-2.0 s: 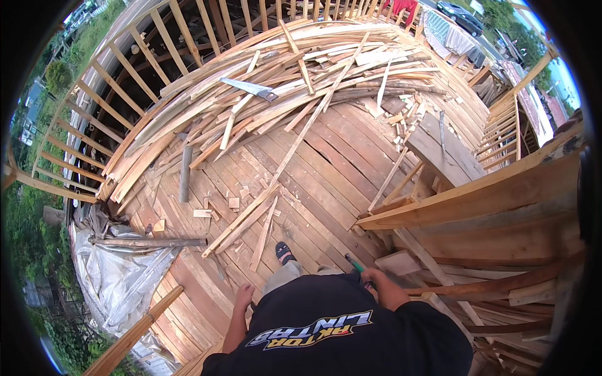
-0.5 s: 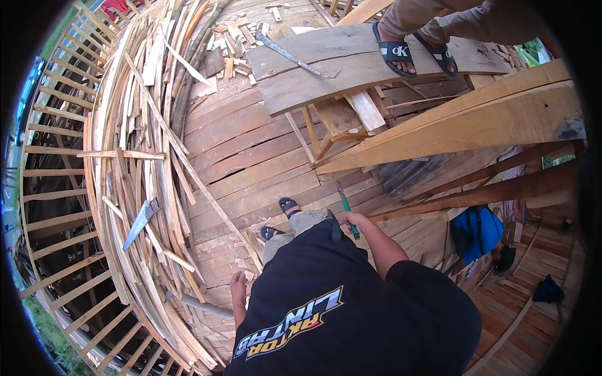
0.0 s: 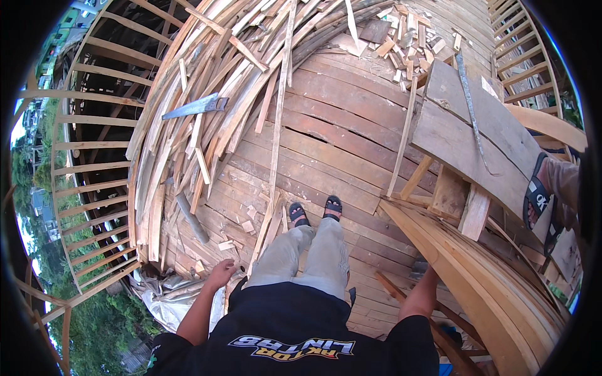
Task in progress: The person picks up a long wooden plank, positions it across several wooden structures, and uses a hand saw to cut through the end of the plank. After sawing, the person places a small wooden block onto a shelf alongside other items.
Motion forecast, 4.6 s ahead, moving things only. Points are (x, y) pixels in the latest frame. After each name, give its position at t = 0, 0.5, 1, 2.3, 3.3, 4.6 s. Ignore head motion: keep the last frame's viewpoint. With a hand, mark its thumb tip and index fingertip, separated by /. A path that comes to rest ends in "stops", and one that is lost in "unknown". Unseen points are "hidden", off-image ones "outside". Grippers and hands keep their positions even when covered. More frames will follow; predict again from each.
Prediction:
long thin wooden slat: (278, 127) (278, 127) (278, 127) (278, 127) (278, 127) (198, 75)
left hand: (236, 270)/(232, 263) (238, 279)/(234, 272) (245, 266)/(240, 257) (238, 259)/(240, 259) (269, 193)/(272, 200) (181, 186)/(164, 188)
right hand: (440, 254)/(437, 255) (441, 254)/(439, 255) (441, 256)/(438, 257) (346, 181)/(349, 177) (292, 77)/(301, 74) (217, 67)/(225, 65)

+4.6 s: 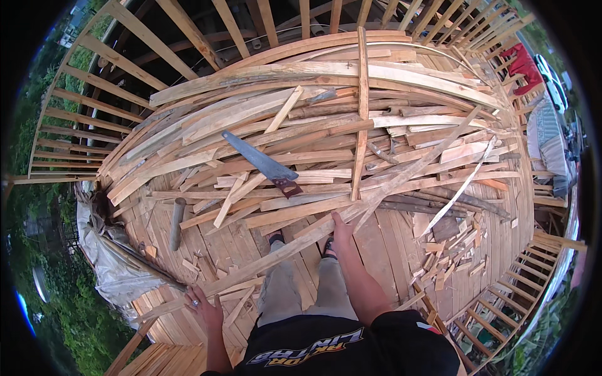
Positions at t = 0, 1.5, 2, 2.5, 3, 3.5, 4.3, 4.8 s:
long thin wooden slat: (318, 231) (219, 25) outside (392, 121) stops
left hand: (216, 298)/(195, 284) (165, 79)/(154, 76) (171, 47)/(162, 44) (207, 171)/(204, 163) (223, 254)/(229, 251) (276, 268)/(275, 262) (258, 202)/(250, 202) (257, 204)/(256, 206)
right hand: (336, 212)/(343, 211) (326, 295)/(328, 300) (319, 281)/(323, 283) (323, 283)/(327, 284) (344, 283)/(347, 282) (355, 303)/(361, 298) (336, 298)/(343, 294) (329, 297)/(337, 294)

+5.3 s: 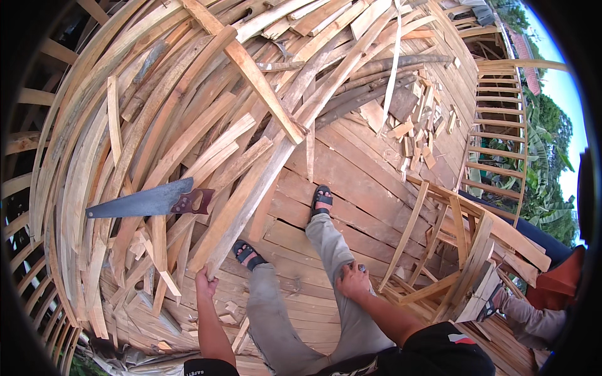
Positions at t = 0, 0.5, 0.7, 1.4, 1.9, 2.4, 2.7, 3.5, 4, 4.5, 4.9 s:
long grey-streaked wooden plank: (296, 130) (341, 126) (346, 154) (416, 116) (443, 188) (442, 307) (388, 276) (417, 285) (392, 298) (380, 305) (359, 307)
left hand: (204, 264)/(208, 265) (245, 297)/(248, 303) (266, 309)/(274, 317) (299, 356)/(307, 356) (327, 371)/(319, 360) (384, 308)/(363, 292) (383, 296)/(369, 291) (414, 341)/(410, 326) (386, 365)/(397, 347) (384, 347)/(392, 337) (371, 314)/(370, 313)
right hand: (340, 280)/(346, 268) (324, 276)/(329, 261) (309, 248)/(301, 241) (351, 251)/(360, 235) (411, 335)/(434, 322) outside outside outside outside outside outside

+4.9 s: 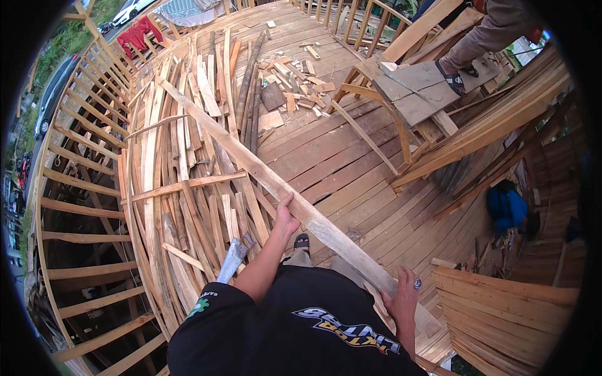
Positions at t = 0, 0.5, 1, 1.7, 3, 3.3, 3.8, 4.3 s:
long grey-streaked wooden plank: (287, 196) (283, 192) (266, 184) (272, 170) (170, 237) (162, 254) (136, 284) (153, 200)
left hand: (291, 192)/(298, 192) (283, 186)/(291, 185) (280, 203)/(288, 203) (322, 237)/(322, 236) (213, 322)/(213, 321) (197, 332)/(197, 332) (153, 343)/(155, 342) (173, 341)/(178, 339)
right hand: (386, 291)/(402, 267) (399, 297)/(410, 297) (382, 283)/(389, 283) (371, 239)/(370, 243) (337, 236)/(337, 234) (357, 247)/(358, 245) (345, 232)/(346, 227) (355, 231)/(358, 226)

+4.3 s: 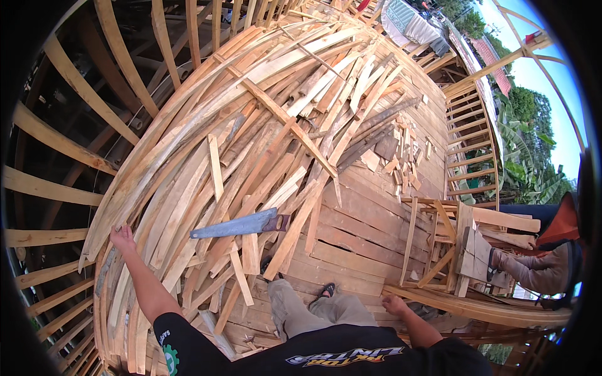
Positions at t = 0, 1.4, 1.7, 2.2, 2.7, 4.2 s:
long tan plank with bark edge: (333, 163) (333, 163) (333, 163) (338, 156) (342, 166) (384, 171)
left hand: (110, 224)/(115, 225) (310, 278)/(302, 276) (316, 262)/(306, 260) (289, 246)/(278, 233) (298, 249)/(289, 238) (379, 231)/(368, 232)
right hand: (383, 303)/(384, 301) (375, 275)/(373, 275) (362, 284)/(362, 278) (363, 282)/(363, 275) (360, 283)/(360, 277) (368, 256)/(363, 256)

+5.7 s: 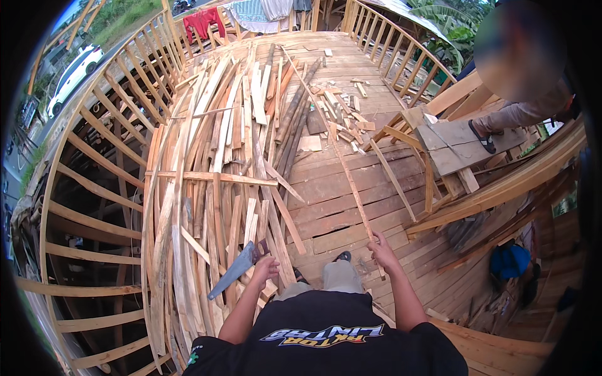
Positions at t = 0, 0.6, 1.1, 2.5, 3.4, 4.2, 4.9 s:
long tan plank with bark edge: (342, 162) (371, 177) (369, 201) (382, 191) (389, 292) (387, 264) (378, 259)
left hand: (272, 258)/(276, 259) (352, 223)/(351, 226) (370, 201)/(370, 206) (343, 165)/(339, 177) (390, 225)/(392, 230) (386, 218)/(384, 224) (360, 187)/(359, 194)
right hand: (368, 245)/(372, 234) (398, 303)/(411, 288) (399, 340)/(413, 327) (416, 307)/(421, 316) (411, 286)/(402, 279) (420, 303)/(412, 295) (415, 315)/(410, 312)

